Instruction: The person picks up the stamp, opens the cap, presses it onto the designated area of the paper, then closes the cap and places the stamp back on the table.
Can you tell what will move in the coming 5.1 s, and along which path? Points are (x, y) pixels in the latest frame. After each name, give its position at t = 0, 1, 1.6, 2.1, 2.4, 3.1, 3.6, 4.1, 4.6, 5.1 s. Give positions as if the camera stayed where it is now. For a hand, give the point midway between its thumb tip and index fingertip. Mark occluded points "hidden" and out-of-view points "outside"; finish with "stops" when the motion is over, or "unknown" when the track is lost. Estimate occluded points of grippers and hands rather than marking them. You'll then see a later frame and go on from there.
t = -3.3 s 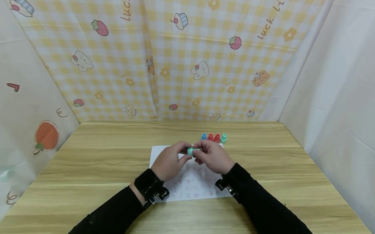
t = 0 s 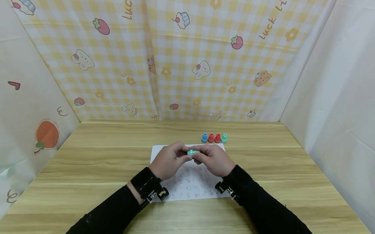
mint green stamp: (192, 153) (192, 153) (196, 151) (203, 148) (208, 148) (216, 155) (215, 159) stops
right hand: (188, 153) (188, 153) (193, 150) (201, 147) (206, 145) (214, 154) (213, 159) stops

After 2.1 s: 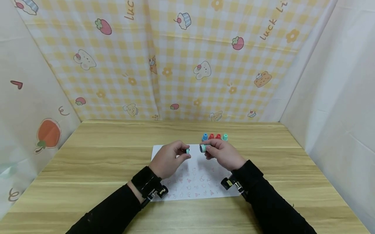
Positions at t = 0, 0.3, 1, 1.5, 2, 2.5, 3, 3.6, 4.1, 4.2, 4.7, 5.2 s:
mint green stamp: (204, 148) (209, 148) (217, 155) (215, 159) stops
right hand: (201, 147) (207, 145) (214, 154) (214, 159) stops

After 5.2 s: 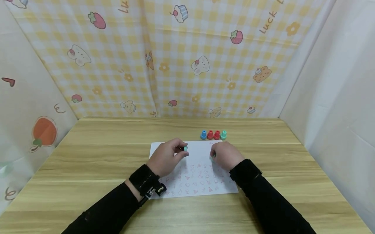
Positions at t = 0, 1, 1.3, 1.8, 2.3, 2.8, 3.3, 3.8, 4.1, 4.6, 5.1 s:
mint green stamp: (213, 159) (218, 143) (215, 144) (204, 148) (197, 153) (195, 154) stops
mint green stamp cap: (186, 148) (186, 150) (186, 150) (189, 151) stops
left hand: (186, 152) (186, 152) (186, 152) (189, 154) stops
right hand: (212, 158) (218, 142) (215, 143) (205, 148) (198, 153) (195, 154) stops

